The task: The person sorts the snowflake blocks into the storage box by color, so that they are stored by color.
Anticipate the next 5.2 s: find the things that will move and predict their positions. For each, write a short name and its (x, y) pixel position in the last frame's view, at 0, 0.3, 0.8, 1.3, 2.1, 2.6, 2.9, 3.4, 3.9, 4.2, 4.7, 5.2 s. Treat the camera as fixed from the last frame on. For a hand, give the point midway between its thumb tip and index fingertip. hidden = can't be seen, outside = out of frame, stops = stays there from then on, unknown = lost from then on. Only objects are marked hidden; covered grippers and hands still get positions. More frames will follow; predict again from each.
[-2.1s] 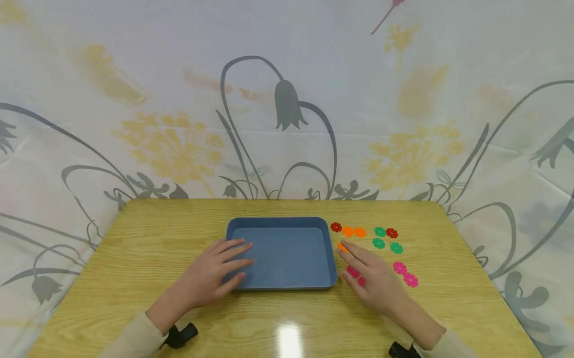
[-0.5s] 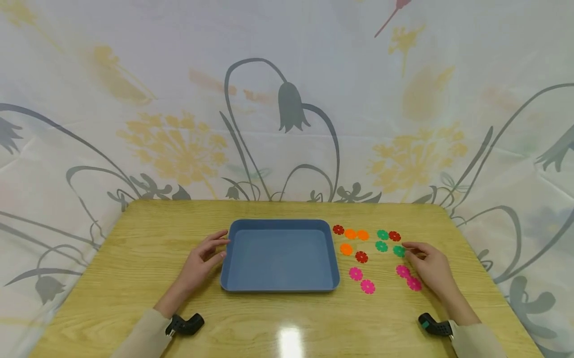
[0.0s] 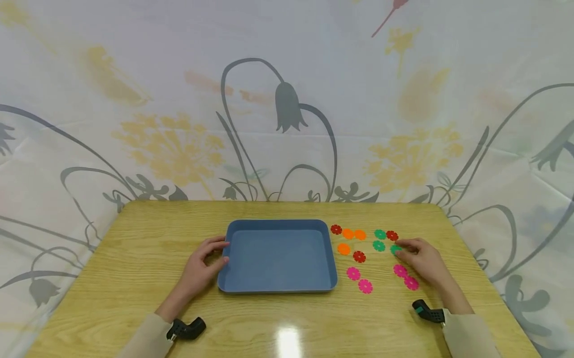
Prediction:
green snowflake block: (396, 250) (396, 251) (398, 253) (398, 248) (341, 233) (298, 229) (279, 230) (258, 233) (250, 237) (249, 238) stops
right hand: (397, 246) (397, 248) (398, 250) (402, 242) (345, 229) (303, 226) (284, 227) (264, 230) (255, 235) (255, 234) (255, 234) (262, 227)

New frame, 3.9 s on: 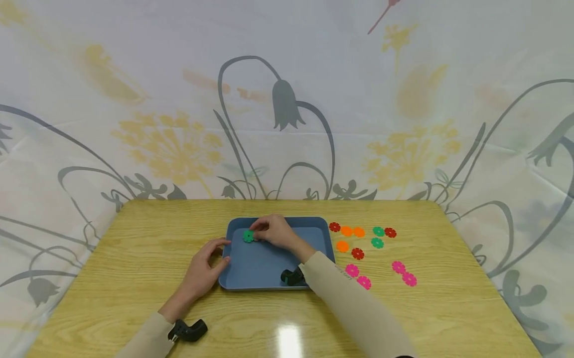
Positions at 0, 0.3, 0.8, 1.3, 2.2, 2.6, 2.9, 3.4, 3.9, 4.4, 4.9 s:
right hand: (254, 233) (254, 232) (254, 232) (261, 225) (339, 206) (370, 219) (377, 229) (379, 236) (378, 241) stops

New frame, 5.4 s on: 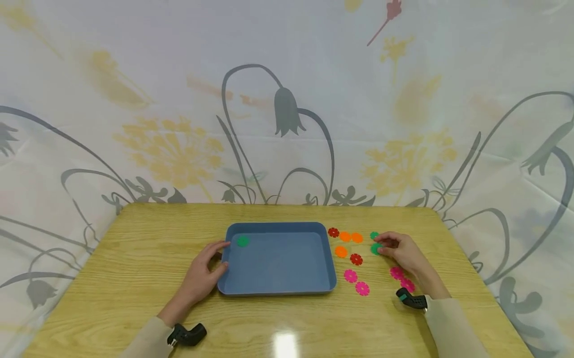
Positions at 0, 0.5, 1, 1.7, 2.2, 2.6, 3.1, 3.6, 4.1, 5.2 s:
green snowflake block: (377, 249) (367, 244) (330, 241) (277, 243) (252, 250) (241, 256) stops
right hand: (377, 244) (367, 241) (332, 237) (280, 238) (257, 246) (246, 250) (246, 250) (245, 249) (252, 245) (352, 220)

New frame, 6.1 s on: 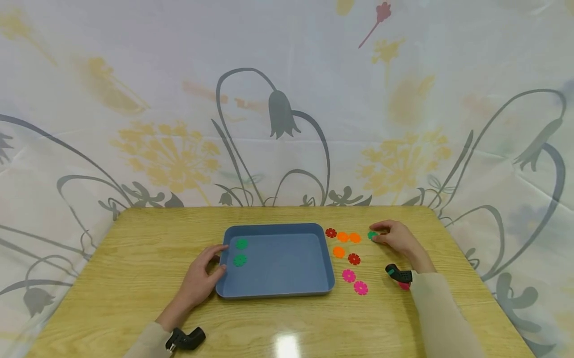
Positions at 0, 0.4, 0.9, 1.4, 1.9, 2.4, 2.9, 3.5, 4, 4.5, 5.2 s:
green snowflake block: (372, 235) (372, 235) (373, 234) (375, 232) (372, 221) (350, 220) (316, 228) (276, 241) (251, 257) (240, 273) (238, 277)
right hand: (373, 231) (373, 232) (373, 233) (377, 228) (376, 217) (353, 218) (321, 225) (281, 238) (256, 253) (244, 267) (243, 270)

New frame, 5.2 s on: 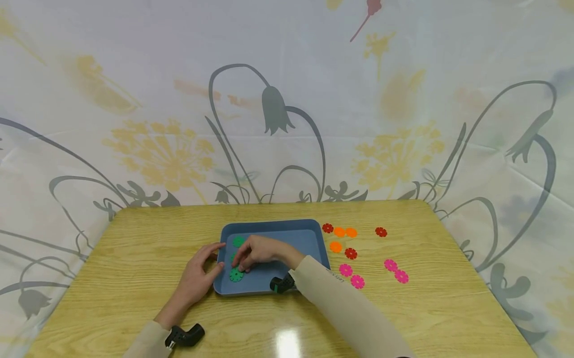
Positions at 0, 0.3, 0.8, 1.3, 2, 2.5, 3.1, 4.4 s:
right hand: (240, 267) (239, 266) (251, 250) (289, 231) (353, 218) (353, 227) (351, 230) (351, 232)

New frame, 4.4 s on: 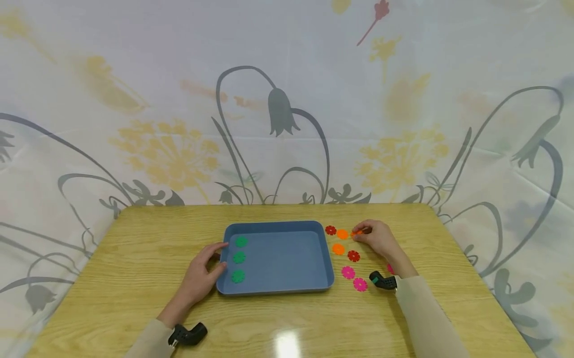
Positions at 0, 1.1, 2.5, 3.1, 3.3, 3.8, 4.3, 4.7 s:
orange snowflake block: (357, 234) (337, 222) (275, 230) (261, 237) stops
right hand: (354, 234) (339, 219) (280, 226) (266, 234) stops

